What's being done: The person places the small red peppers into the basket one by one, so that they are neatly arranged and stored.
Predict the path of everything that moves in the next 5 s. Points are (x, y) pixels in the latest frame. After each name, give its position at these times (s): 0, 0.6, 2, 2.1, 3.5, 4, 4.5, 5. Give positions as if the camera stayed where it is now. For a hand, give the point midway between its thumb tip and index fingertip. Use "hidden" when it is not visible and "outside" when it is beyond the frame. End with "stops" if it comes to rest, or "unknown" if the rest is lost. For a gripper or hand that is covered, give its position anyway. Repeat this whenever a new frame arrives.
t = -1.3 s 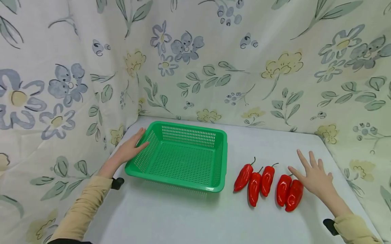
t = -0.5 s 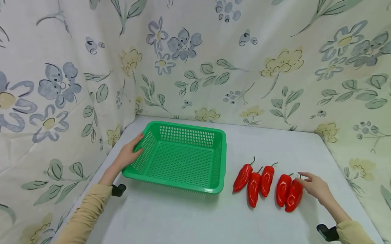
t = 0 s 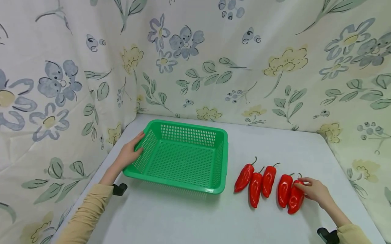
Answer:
red chili pepper: (297, 198) (297, 199) (270, 174) (266, 174) (199, 163) (179, 163) (170, 163) (163, 162)

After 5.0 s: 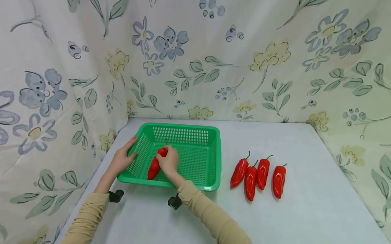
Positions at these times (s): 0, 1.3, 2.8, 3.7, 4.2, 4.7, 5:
right hand: (159, 151) (152, 157) (194, 150) (233, 149) (259, 148) (280, 150) (284, 157)

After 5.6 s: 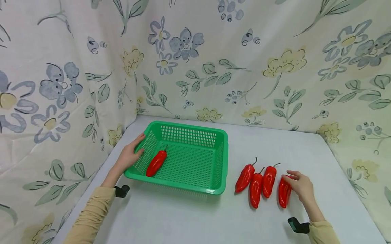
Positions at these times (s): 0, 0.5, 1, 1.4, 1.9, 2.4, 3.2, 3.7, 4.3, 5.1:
red chili pepper: (284, 191) (284, 192) (285, 191) (288, 189) (288, 181) (285, 174) (257, 167) (240, 166) (215, 163) (185, 163)
right hand: (288, 175) (287, 178) (290, 177) (293, 175) (296, 167) (294, 159) (266, 152) (248, 150) (222, 149) (193, 151)

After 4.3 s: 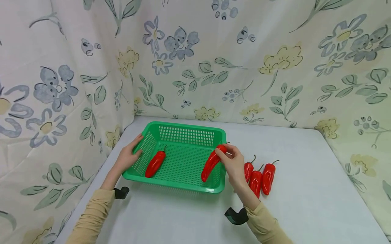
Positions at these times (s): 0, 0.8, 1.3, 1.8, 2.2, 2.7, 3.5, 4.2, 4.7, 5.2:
red chili pepper: (212, 162) (183, 164) (172, 164) (168, 163) (163, 164) (168, 166) stops
right hand: (220, 148) (190, 150) (178, 151) (174, 150) (169, 156) (169, 157) (171, 156) (176, 154) (189, 154) (218, 151)

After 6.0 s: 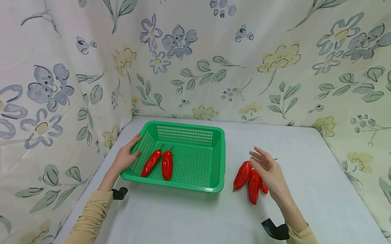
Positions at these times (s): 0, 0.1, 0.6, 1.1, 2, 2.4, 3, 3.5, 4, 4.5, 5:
red chili pepper: (265, 186) (265, 186) (265, 186) (265, 186) (267, 179) (268, 179) (271, 173) (272, 165) (255, 161) (232, 161) (208, 159)
right hand: (253, 154) (257, 155) (271, 156) (272, 162) (268, 166) (269, 166) (275, 159) (279, 149) (263, 145) (238, 144) (215, 144)

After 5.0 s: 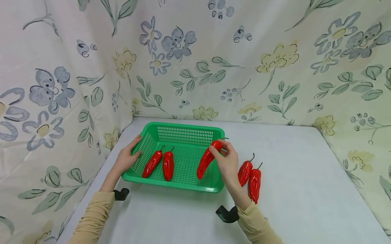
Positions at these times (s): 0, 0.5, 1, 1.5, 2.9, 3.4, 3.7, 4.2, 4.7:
red chili pepper: (207, 159) (190, 159) (182, 161) (178, 166) (182, 164) stops
right hand: (214, 144) (198, 145) (185, 147) (179, 151) (180, 153) (187, 149) (196, 147) (216, 147) (232, 147)

